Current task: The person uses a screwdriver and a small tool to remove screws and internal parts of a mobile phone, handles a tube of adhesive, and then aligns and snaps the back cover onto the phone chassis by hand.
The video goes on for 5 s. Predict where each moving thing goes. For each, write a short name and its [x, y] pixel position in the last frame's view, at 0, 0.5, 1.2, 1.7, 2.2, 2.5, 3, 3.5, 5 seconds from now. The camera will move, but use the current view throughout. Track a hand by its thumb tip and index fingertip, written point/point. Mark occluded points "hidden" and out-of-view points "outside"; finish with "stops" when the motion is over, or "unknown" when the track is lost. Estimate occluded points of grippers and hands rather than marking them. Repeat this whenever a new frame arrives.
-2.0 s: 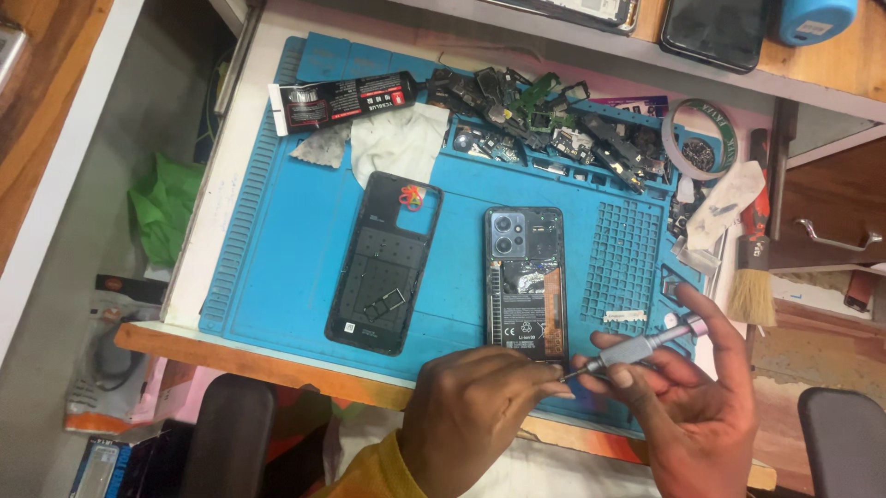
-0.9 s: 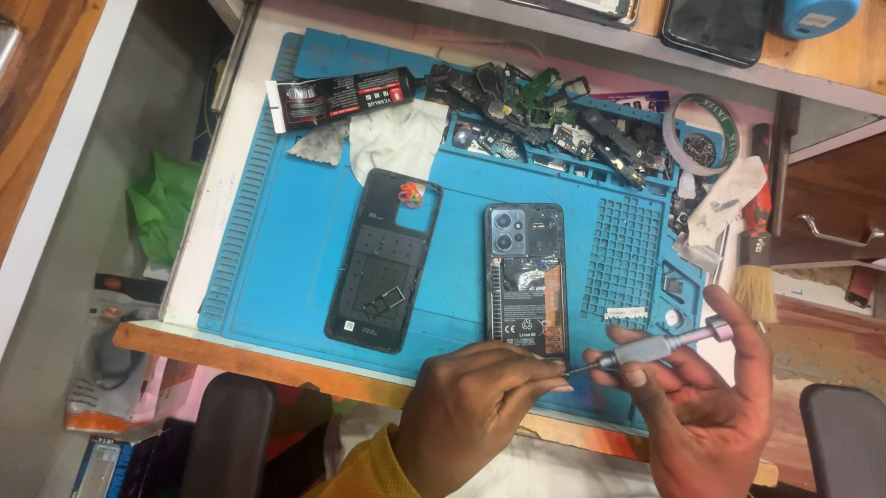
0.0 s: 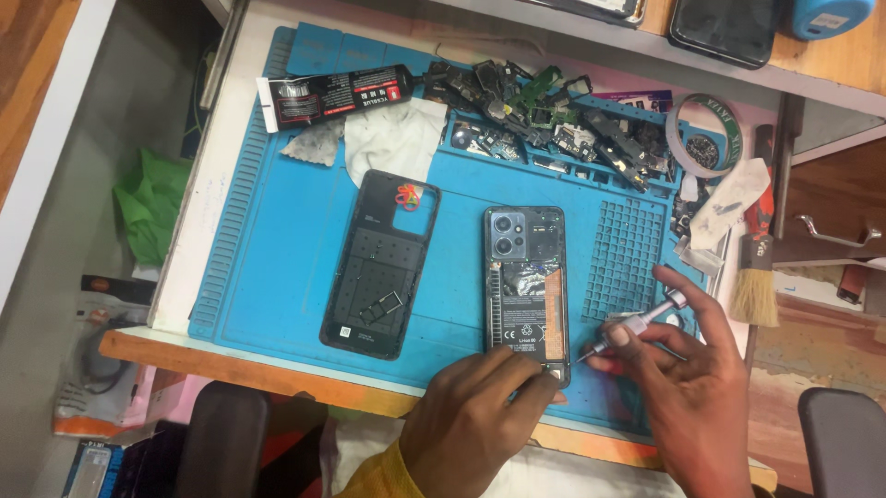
silver precision screwdriver: [633, 325] [629, 327] [630, 324] [630, 326] [633, 329] [630, 344] [603, 367] [601, 372] [595, 376]
right hand: [617, 333]/[658, 272] [613, 336]/[653, 272] [612, 335]/[654, 271] [610, 337]/[654, 273] [610, 343]/[670, 273] [611, 353]/[679, 290] [629, 375]/[625, 345] [621, 393]/[624, 359] [634, 385]/[619, 364]

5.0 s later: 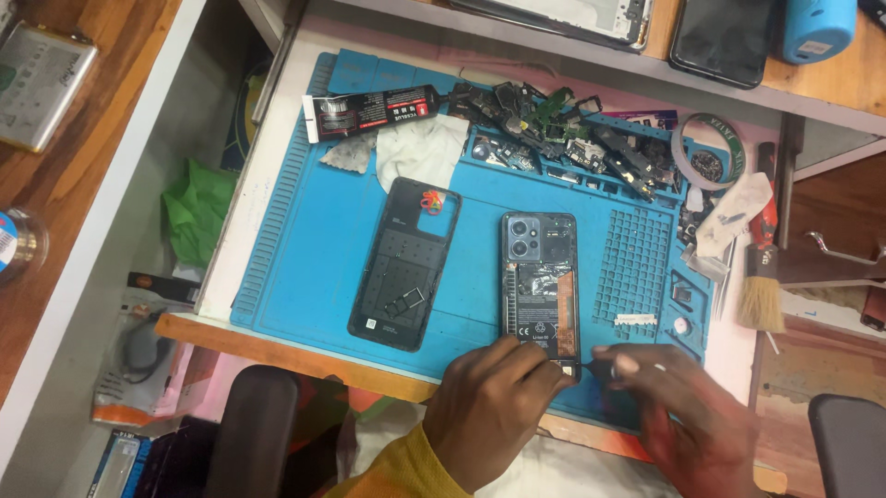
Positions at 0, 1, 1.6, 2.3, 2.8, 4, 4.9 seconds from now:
silver precision screwdriver: [604, 369] [608, 371] [613, 369] [615, 370] [615, 366] [628, 391] [679, 399]
opened phone chassis: [540, 299] [540, 299] [540, 299] [540, 299] [540, 299] [540, 299] [568, 331]
left hand: [566, 390]/[554, 383] [564, 388]/[545, 383] [562, 383]/[553, 374] [557, 378]/[556, 371] [558, 370]/[556, 363] [587, 415]/[576, 400] [622, 450]/[602, 434]
right hand: [641, 380]/[626, 354] [638, 387]/[612, 367] [641, 399]/[603, 369] [606, 391]/[592, 356] [637, 404]/[633, 373] [670, 408]/[658, 382] [661, 419]/[743, 345]

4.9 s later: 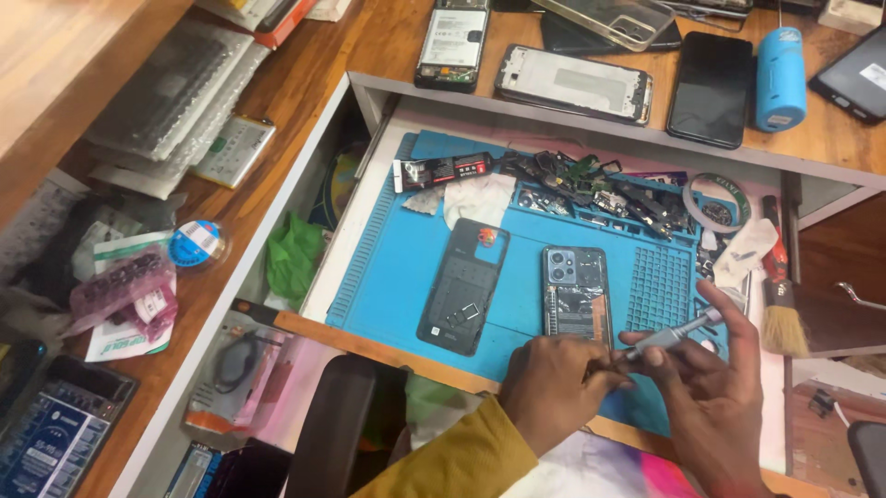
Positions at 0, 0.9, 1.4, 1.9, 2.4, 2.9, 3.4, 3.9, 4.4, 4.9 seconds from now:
silver precision screwdriver: [664, 339] [638, 309] [640, 317] [636, 325] [610, 336] [597, 349] [596, 353] [593, 348] stops
opened phone chassis: [577, 313] [551, 283] [549, 283] [555, 290] [549, 290] stops
black phone back cover: [464, 286] [464, 286] [464, 286] [464, 286] [464, 286] [464, 286] [464, 286] [434, 271] [447, 278] [443, 280]
black SIM tray: [465, 313] [465, 313] [465, 313] [465, 313] [465, 313] [465, 313] [465, 313] [465, 313] [465, 313] [441, 308]
left hand: [626, 381]/[611, 377] [594, 351]/[580, 340] [591, 352]/[577, 341] [565, 379]/[568, 315] [554, 370]/[559, 317] [549, 366]/[554, 318] [550, 368]/[548, 315] [465, 303]/[404, 250] [401, 259]/[388, 237] [411, 278]/[407, 265]
right hand: [653, 354]/[703, 292] [630, 319]/[673, 259] [619, 334]/[677, 273] [624, 342]/[660, 279] [607, 353]/[627, 296] [601, 372]/[605, 328] [611, 373]/[589, 339] [597, 373]/[593, 328] [607, 371]/[592, 326] [593, 366]/[598, 311]

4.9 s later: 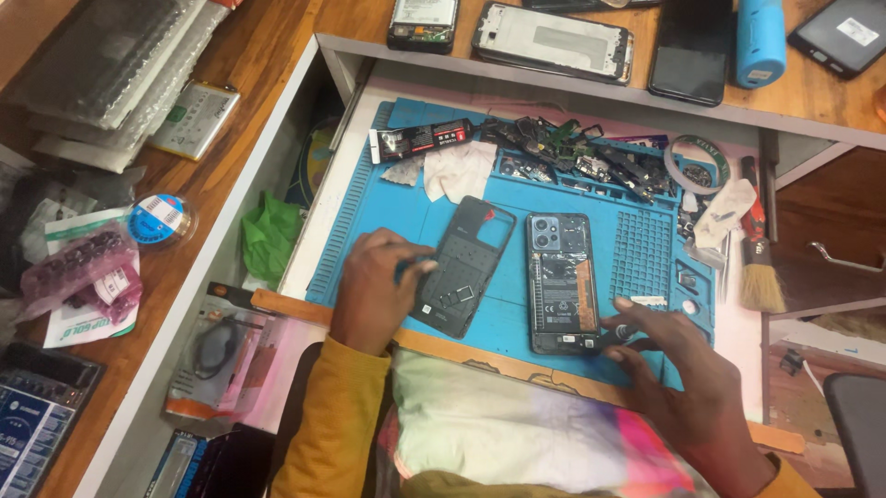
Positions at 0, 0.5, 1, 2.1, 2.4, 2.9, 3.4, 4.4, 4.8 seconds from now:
silver precision screwdriver: [612, 335] [613, 331] [611, 331] [443, 214] [453, 212] [647, 299] [635, 302] [623, 314] [611, 329]
black phone back cover: [462, 267] [472, 267] [473, 259] [367, 223] [380, 224] [430, 245] [435, 248] [428, 258] [428, 258]
black SIM tray: [458, 296] [462, 296] [466, 296] [368, 252] [379, 255] [429, 277] [435, 278] [431, 286] [431, 286]
left hand: [429, 264]/[427, 251] [447, 267]/[442, 248] [495, 297]/[445, 215] [392, 246]/[322, 195] [405, 249]/[336, 193] [456, 272]/[399, 209] [465, 269]/[417, 217] [577, 367]/[574, 324] [569, 356]/[570, 317]
right hand: [616, 358]/[624, 301] [612, 357]/[628, 295] [611, 359]/[628, 295] [437, 223]/[455, 162] [449, 223]/[465, 164] [630, 303]/[645, 251] [616, 309]/[640, 255] [602, 326]/[630, 270] [595, 354]/[617, 294]

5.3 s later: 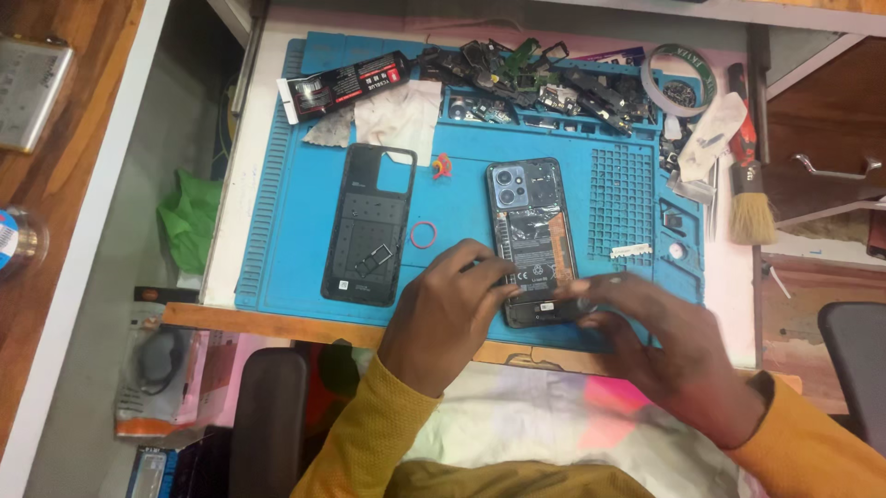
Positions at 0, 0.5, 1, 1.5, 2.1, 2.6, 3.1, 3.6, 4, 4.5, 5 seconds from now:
silver precision screwdriver: [576, 304] [571, 305] [565, 292] [410, 168] [357, 155] [374, 157] [484, 179] [567, 237] [563, 242] [570, 240] [571, 240]
left hand: [514, 293]/[511, 274] [500, 296]/[512, 282] [499, 304]/[519, 287] [270, 186]/[265, 184] [317, 216]/[303, 199] [308, 205]/[306, 196] [454, 261]/[416, 228] [529, 307]/[507, 259] [515, 295]/[507, 277] stops
right hand: [593, 331]/[575, 295] [598, 327]/[575, 286] [590, 322]/[552, 288] [406, 179]/[416, 99] [351, 176]/[348, 95] [368, 164]/[374, 86] [479, 182]/[500, 109] [570, 245]/[593, 176] [563, 245]/[590, 174] [571, 242]/[598, 174] [572, 243]/[602, 173]

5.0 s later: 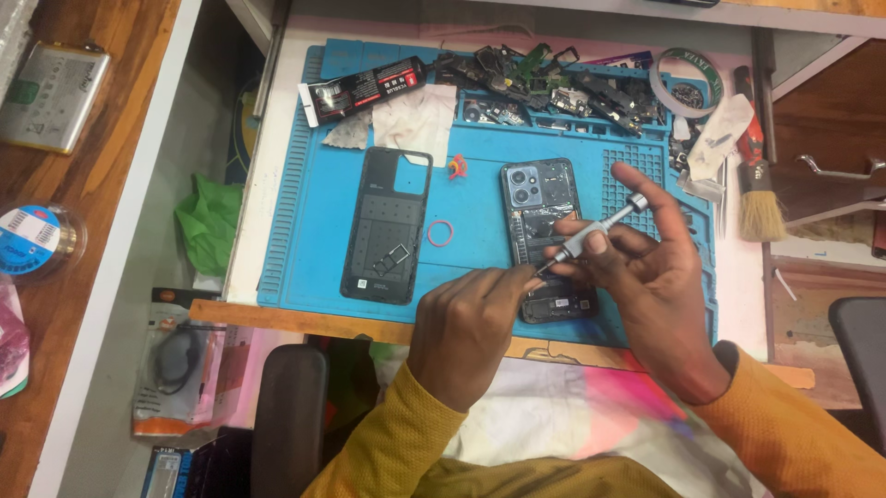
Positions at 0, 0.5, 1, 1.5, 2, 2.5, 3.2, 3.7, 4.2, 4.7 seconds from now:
silver precision screwdriver: [590, 235] [591, 235] [593, 234] [585, 238] [586, 240] [588, 237] [603, 252] stops
left hand: [531, 291]/[528, 269] [530, 292]/[530, 272] [527, 293]/[527, 267] [525, 291]/[522, 276] [520, 294]/[526, 276] [508, 292]/[519, 269] [513, 310]/[518, 303] [516, 309]/[518, 302] [517, 312]/[516, 309] [535, 319]/[533, 317]
right hand: [592, 238]/[618, 171] [592, 238]/[619, 170] [596, 237]/[626, 168] [589, 241]/[616, 171] [588, 244]/[615, 175] [591, 240]/[623, 171] [588, 272]/[613, 195] [588, 269]/[614, 193] [588, 273]/[622, 194] [585, 274]/[622, 194]

